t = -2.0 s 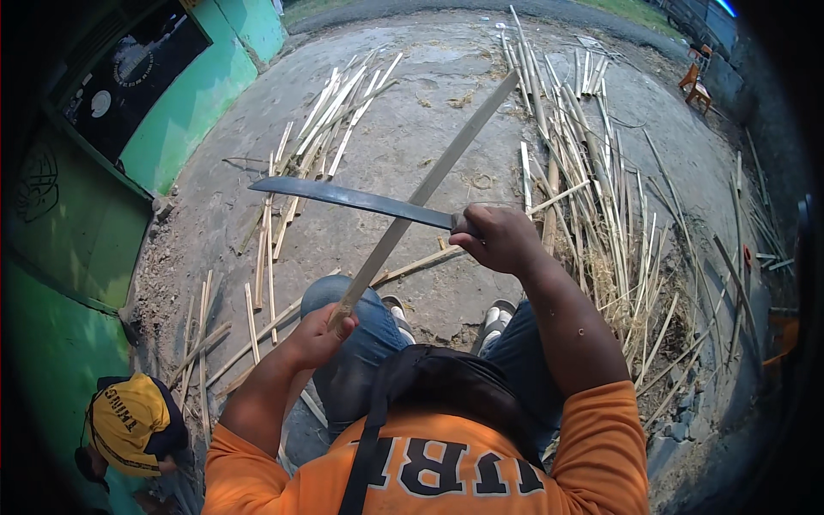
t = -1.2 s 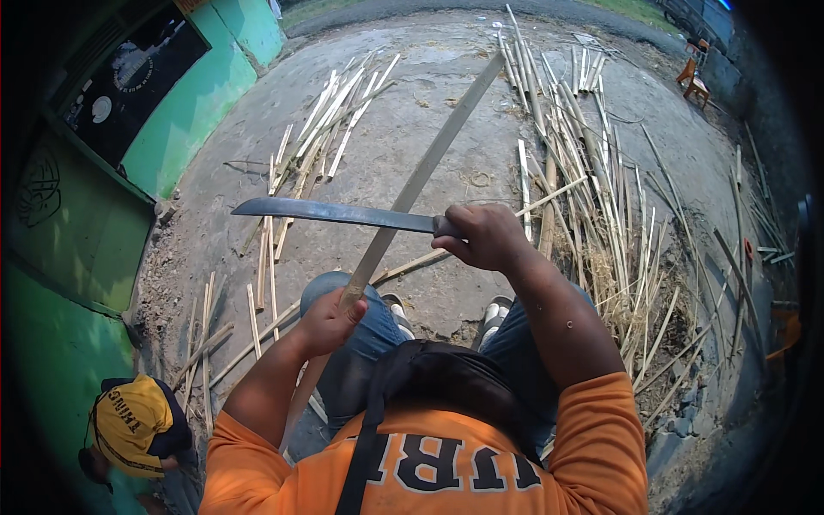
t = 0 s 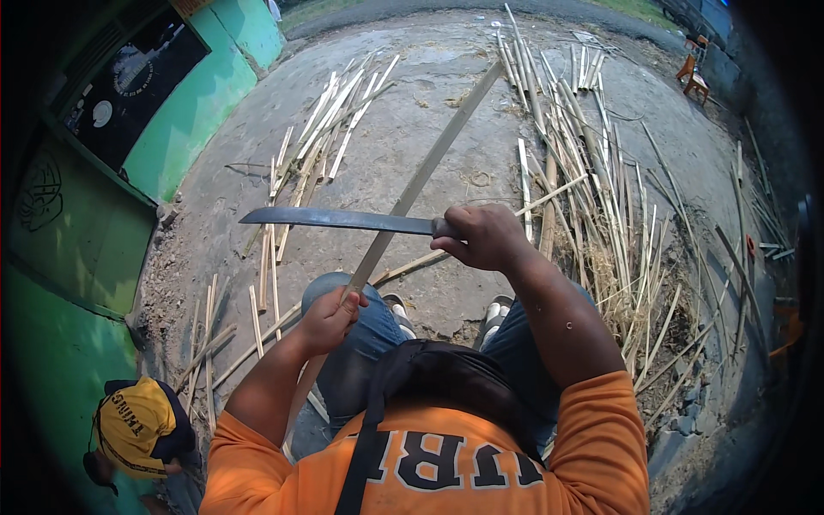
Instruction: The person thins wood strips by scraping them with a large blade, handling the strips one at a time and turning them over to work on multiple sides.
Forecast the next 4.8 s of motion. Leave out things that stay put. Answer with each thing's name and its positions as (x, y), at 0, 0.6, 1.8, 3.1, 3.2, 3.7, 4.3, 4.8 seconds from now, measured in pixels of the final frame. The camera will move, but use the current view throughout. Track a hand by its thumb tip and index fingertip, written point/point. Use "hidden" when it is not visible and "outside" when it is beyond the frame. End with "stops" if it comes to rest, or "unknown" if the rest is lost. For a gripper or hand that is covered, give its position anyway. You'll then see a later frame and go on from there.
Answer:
long steel machete: (360, 220) (388, 171) (440, 97) (459, 76) (434, 78) (431, 89) (425, 104) (397, 131)
long flat bamboo strip: (400, 209) (411, 204) (387, 191) (339, 136) (353, 145) (369, 149) (375, 147) (369, 178)
left hand: (356, 288)/(366, 304) (357, 293)/(365, 305) (288, 342)/(290, 341) (312, 104)/(327, 97) (331, 109)/(345, 106) (352, 111)/(369, 115) (269, 138)/(184, 120) (225, 144)/(223, 124)
right hand: (439, 236)/(464, 222) (457, 212)/(483, 203) (505, 173)/(522, 173) (466, 169)/(476, 173) (456, 176)/(465, 177) (451, 205)/(463, 184) (469, 217)/(478, 195) (475, 222)/(486, 208)

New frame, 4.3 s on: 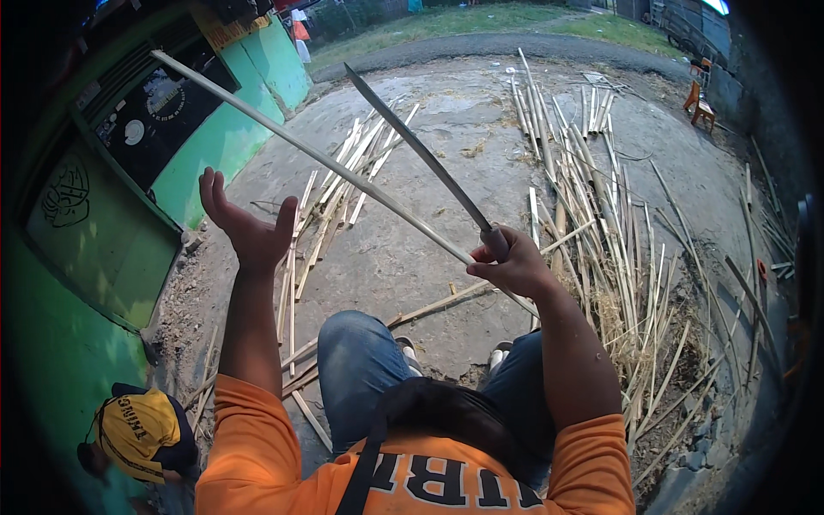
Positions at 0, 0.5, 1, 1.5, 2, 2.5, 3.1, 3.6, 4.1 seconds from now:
long steel machete: (431, 162) (406, 187) (468, 145) (371, 296) (377, 282) (376, 282) (382, 288) (366, 288) (371, 285)
long flat bamboo strip: (386, 202) (379, 231) (427, 275) (411, 265) stops
left hand: (294, 191)/(221, 168) (255, 190)/(253, 172) (304, 368)/(290, 374) (326, 394)/(332, 409) (331, 393)/(335, 407) stops
right hand: (470, 267)/(479, 246) (475, 271)/(486, 259) (517, 226)/(535, 220) (454, 288)/(463, 284) (465, 276)/(478, 276) (464, 275)/(475, 278) (467, 276)/(476, 276) (452, 282)/(464, 281) (453, 276)/(467, 277)

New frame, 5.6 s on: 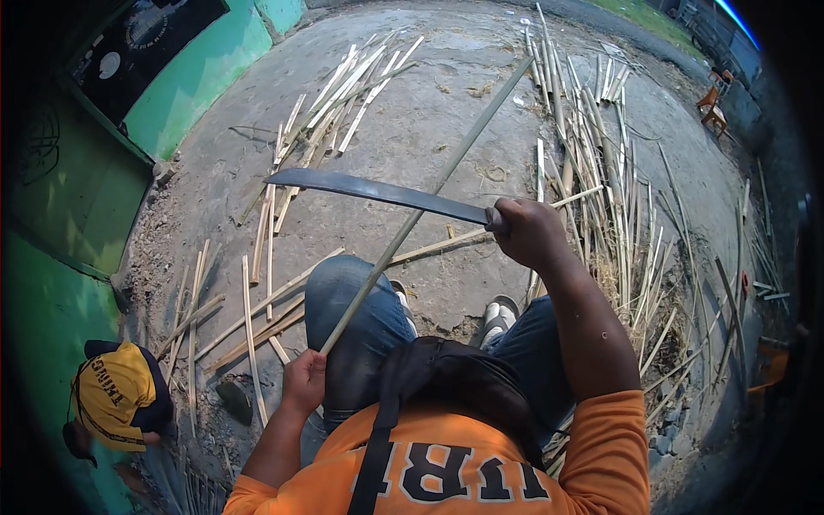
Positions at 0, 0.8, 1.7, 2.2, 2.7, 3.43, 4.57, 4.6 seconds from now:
long steel machete: (390, 193) (407, 176) (411, 167) (407, 174) (423, 163) (370, 250) (396, 193) (388, 219)
right hand: (496, 212)/(507, 212) (508, 203)/(519, 206) (515, 198)/(525, 203) (512, 202)/(523, 204) (531, 195)/(540, 200) (477, 228)/(487, 227) (502, 209)/(512, 210) (498, 213)/(508, 215)

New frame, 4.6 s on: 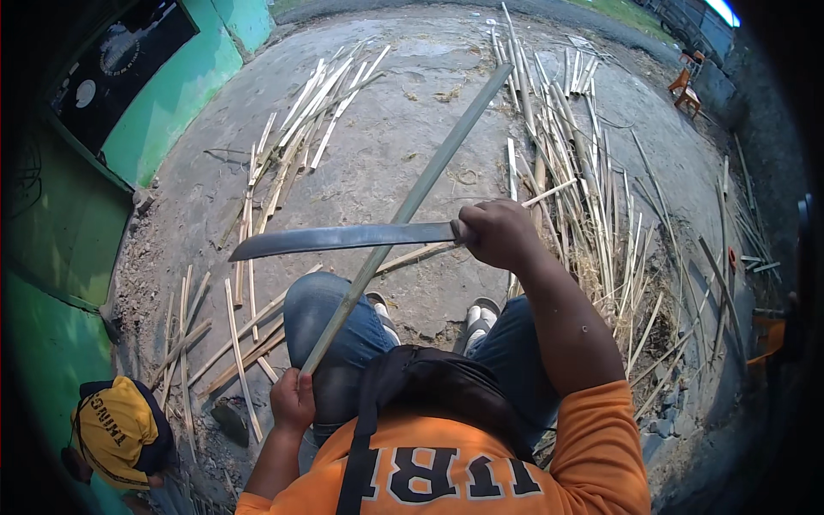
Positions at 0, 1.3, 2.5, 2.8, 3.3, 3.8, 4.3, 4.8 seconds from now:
long steel machete: (357, 236) (386, 162) (359, 233) (346, 227) (344, 259) (340, 260) (350, 245) (355, 230)
right hand: (466, 221)/(476, 221) (471, 218)/(485, 214) (461, 218)/(472, 220) (454, 223)/(465, 224) (448, 233)/(459, 232) (445, 227)/(459, 229) (459, 220)/(470, 222) (463, 210)/(476, 215)

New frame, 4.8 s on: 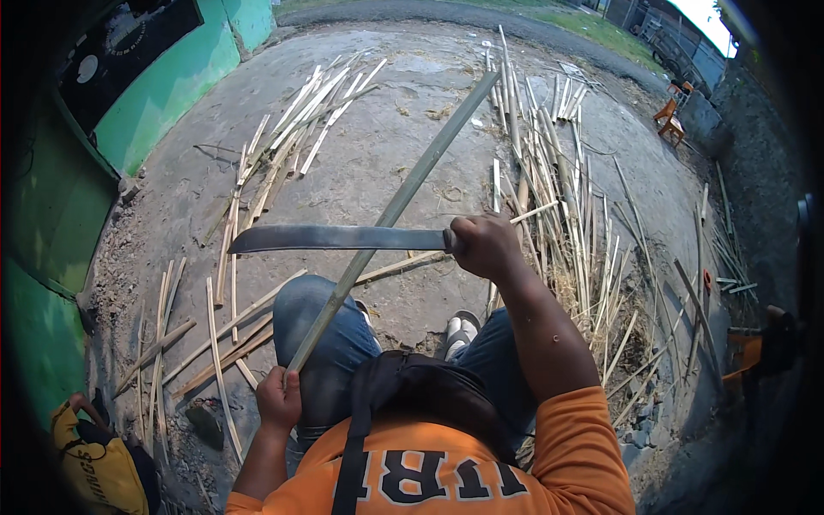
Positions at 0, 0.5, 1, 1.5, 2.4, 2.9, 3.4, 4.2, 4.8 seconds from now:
long steel machete: (352, 237) (387, 180) (435, 146) (492, 126) (361, 236) (368, 219) (405, 167) (372, 225) (376, 225)
long flat bamboo strip: (389, 216) (391, 226) (394, 231) (394, 231) (387, 213) (378, 210) (379, 221) (381, 220) (386, 233)
right hand: (455, 225)/(467, 230) (474, 215)/(483, 218) (499, 204)/(504, 208) (521, 196)/(523, 201) (468, 222)/(479, 228) (469, 226)/(479, 232) (482, 210)/(486, 215) (472, 232)/(479, 235) (472, 228)/(481, 231)

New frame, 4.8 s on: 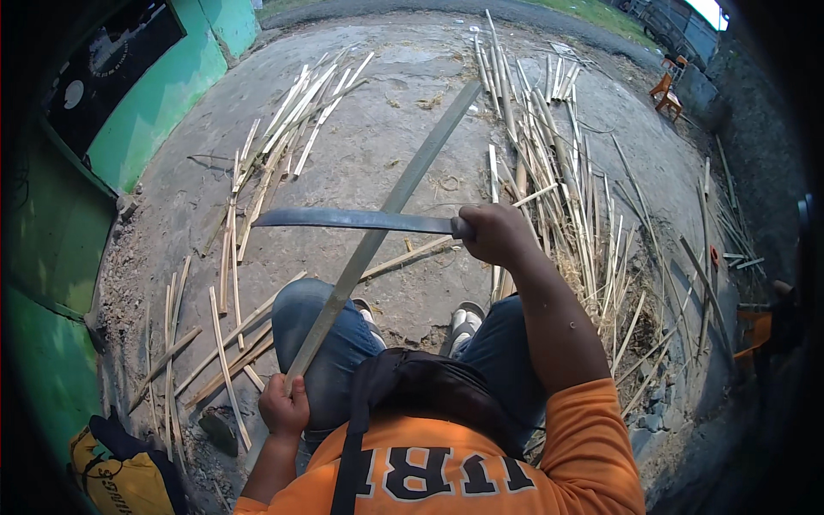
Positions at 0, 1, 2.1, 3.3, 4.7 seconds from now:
long steel machete: (367, 220) (368, 174) (352, 209) (327, 267) (345, 241)
long flat bamboo strip: (380, 227) (380, 225) (363, 215) (361, 209) (372, 208)
left hand: (303, 374)/(293, 382) (297, 369)/(291, 382) (295, 372)/(289, 382) (285, 363)/(288, 380) (289, 371)/(297, 393)
right hand: (466, 217)/(477, 219) (450, 207)/(459, 211) (447, 221)/(460, 225) (430, 239)/(442, 241) (448, 232)/(458, 231)

